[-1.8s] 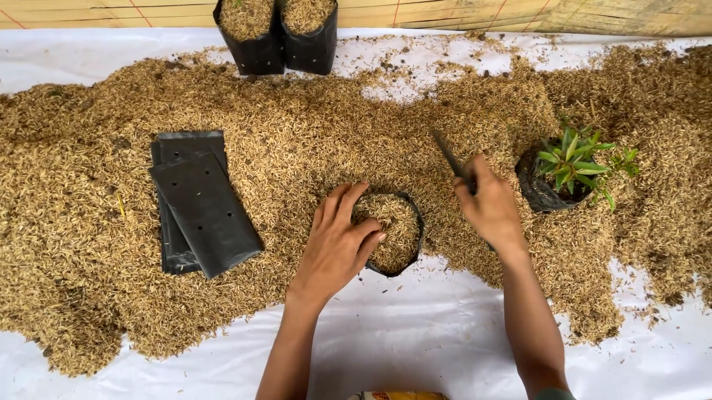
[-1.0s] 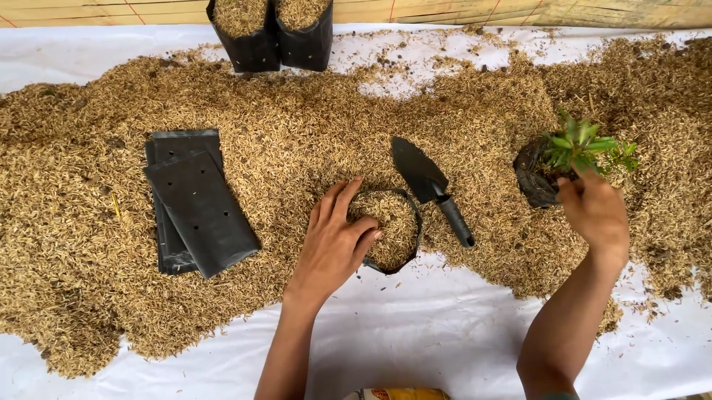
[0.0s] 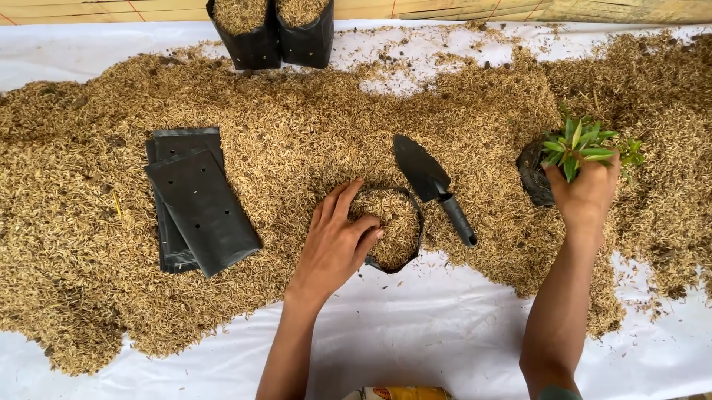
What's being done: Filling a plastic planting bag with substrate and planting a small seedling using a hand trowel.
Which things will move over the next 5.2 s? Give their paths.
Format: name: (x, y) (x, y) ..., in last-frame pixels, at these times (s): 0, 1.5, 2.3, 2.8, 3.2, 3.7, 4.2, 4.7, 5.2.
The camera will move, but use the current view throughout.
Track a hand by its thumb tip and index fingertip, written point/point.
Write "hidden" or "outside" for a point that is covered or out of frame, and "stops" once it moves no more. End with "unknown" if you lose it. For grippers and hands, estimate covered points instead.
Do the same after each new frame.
small green seedling: hidden hidden (681, 153) (517, 191) (407, 193) (391, 207) (389, 204) (386, 210) (406, 206)
left hand: (381, 233)/(373, 231) (381, 233)/(374, 231) (380, 235)/(368, 237) (379, 234)/(377, 225) (373, 236)/(372, 232) (382, 236)/(379, 226) (382, 230)/(379, 228) (381, 233)/(377, 230) (367, 240)/(361, 222)
right hand: (551, 172)/(566, 153) (585, 180)/(594, 178) (650, 161)/(648, 161) (503, 209)/(499, 205) (401, 218)/(400, 222) (388, 225)/(389, 228) (396, 227)/(392, 222) (402, 241)/(393, 229) (403, 232)/(399, 225)

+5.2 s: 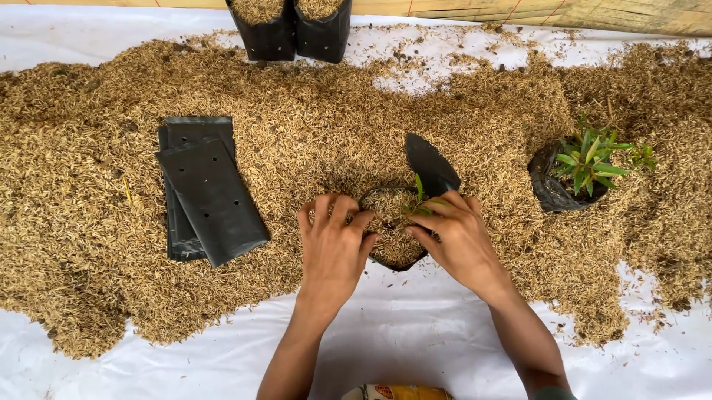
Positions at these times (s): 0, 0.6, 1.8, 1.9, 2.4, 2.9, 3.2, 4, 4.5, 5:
black hand trowel: (442, 181) (442, 181) (442, 181) (442, 181) (442, 181) (443, 187) (457, 178) (513, 177) (440, 142) (467, 145)
small green seedling: (418, 204) (394, 200) (402, 211) (404, 215) (412, 218) (419, 219) stops
left hand: (376, 237)/(372, 219) (382, 232)/(386, 218) (381, 225)/(382, 223) (379, 222)/(379, 219) (371, 226)/(388, 207) (377, 225)/(393, 202) (370, 217)/(383, 193) (354, 213)/(362, 196) stops
right hand: (413, 230)/(409, 223) (404, 230)/(395, 224) (410, 235)/(405, 235) (414, 233)/(407, 232) (430, 227)/(413, 223) (461, 213)/(466, 182) (477, 204)/(478, 178) (537, 174)/(546, 188) (453, 155)/(457, 140) (497, 158)/(487, 138)

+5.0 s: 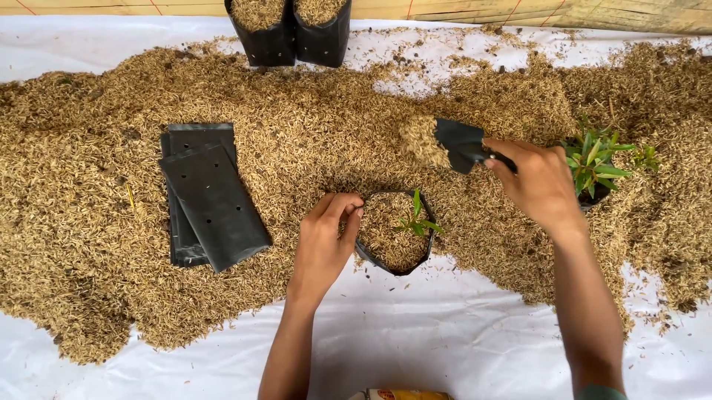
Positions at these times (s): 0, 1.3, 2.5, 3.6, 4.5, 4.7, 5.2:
black hand trowel: (465, 148) (483, 241) (483, 157) (430, 137) (462, 195) (449, 197) (483, 231)
small green seedling: (417, 222) (417, 222) (390, 216) (405, 221) stops
left hand: (358, 214)/(363, 204) (398, 239)/(393, 209) (388, 235)/(387, 234) (385, 234)/(389, 230) (380, 232)/(381, 203) (384, 232)/(391, 198) (382, 226)/(383, 210)
right hand: (496, 160)/(485, 140) (525, 236)/(512, 223) (517, 165)/(512, 156) (446, 152)/(444, 144) (491, 202)/(486, 186) (478, 208)/(469, 189) (509, 240)/(511, 216)

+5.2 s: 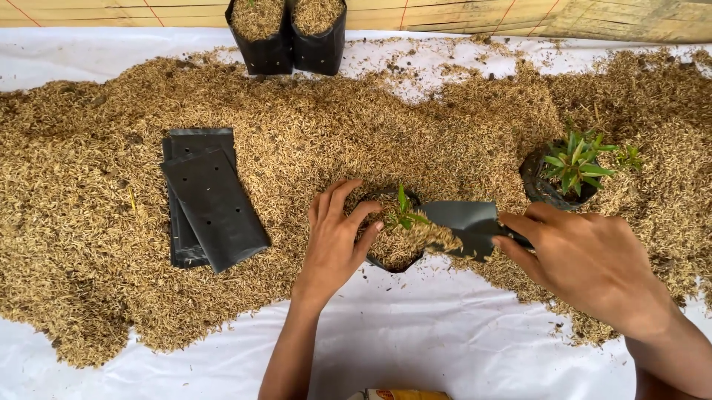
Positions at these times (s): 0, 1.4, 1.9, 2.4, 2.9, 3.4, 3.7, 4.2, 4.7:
black hand trowel: (478, 228) (482, 175) (488, 178) (499, 192) (474, 251) (488, 289) (439, 311) (465, 287) (495, 236)
left hand: (381, 225)/(382, 210) (386, 235)/(387, 229) (379, 237)/(384, 216) (390, 251)/(383, 204) (384, 231)/(376, 211) (373, 222)/(375, 215) (373, 222)/(378, 211) (377, 224)/(371, 227) (372, 224)/(386, 211)
right hand: (505, 237)/(506, 214) (466, 192)/(470, 179) (464, 192)/(470, 173) (493, 210)/(490, 196) (497, 279)/(493, 243) (514, 320)/(507, 304) (470, 336)/(466, 324) (491, 311)/(488, 299) (519, 256)/(522, 240)

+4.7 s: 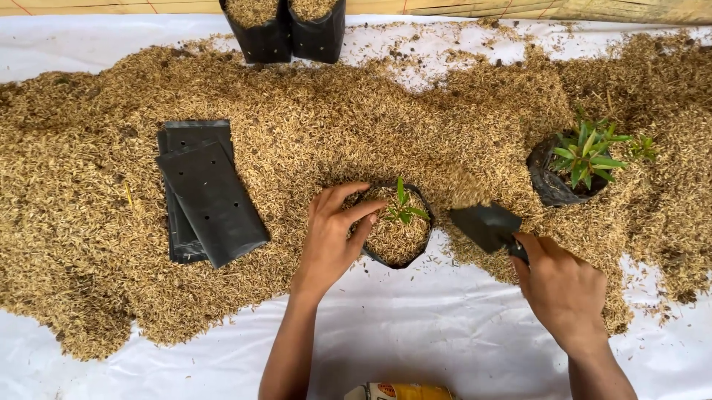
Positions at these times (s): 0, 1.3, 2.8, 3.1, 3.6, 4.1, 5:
black hand trowel: (496, 231) (504, 200) (492, 207) (465, 188) (478, 146) (473, 155) (482, 160)
left hand: (371, 220)/(384, 207) (360, 238)/(371, 204) (377, 232)/(374, 198) (374, 218)/(372, 203) (373, 214)/(375, 212) (377, 223)/(377, 210) (373, 218)/(372, 202)
right hand: (521, 252)/(524, 235) (519, 218)/(535, 207) (530, 217)/(534, 195) (499, 201)/(497, 178) (476, 164)/(464, 160) (466, 165)/(460, 175) (470, 163)/(462, 171)

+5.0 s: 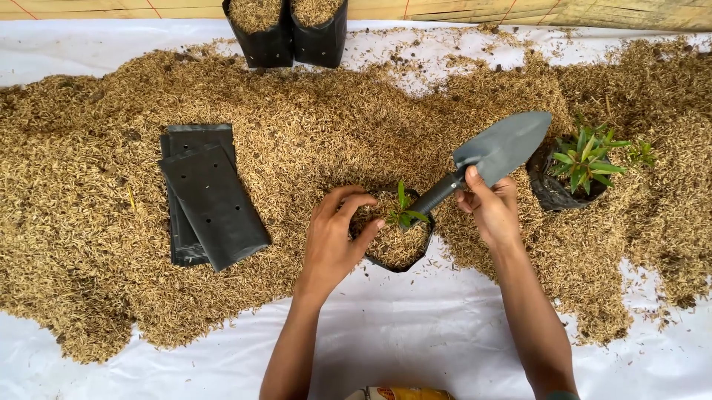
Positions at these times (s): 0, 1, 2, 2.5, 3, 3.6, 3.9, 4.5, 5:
black hand trowel: (484, 162) (493, 170) (493, 177) (508, 168) (497, 169) (493, 174) (484, 179) (502, 174) (468, 172)
left hand: (375, 220)/(375, 203) (384, 229)/(374, 200) (373, 234)/(378, 201) (369, 218)/(366, 187) (368, 209)/(365, 185) (377, 226)/(368, 190) (382, 239)/(373, 193) (366, 209)/(362, 193) (369, 213)/(374, 204)
right hand: (472, 166)/(463, 174) (478, 173)/(475, 179) (476, 182)/(473, 185) (488, 172)/(486, 178) (477, 171)/(471, 176) (473, 179)/(471, 186) (468, 185)/(465, 191) (495, 171)/(494, 174) (480, 202)/(477, 184)

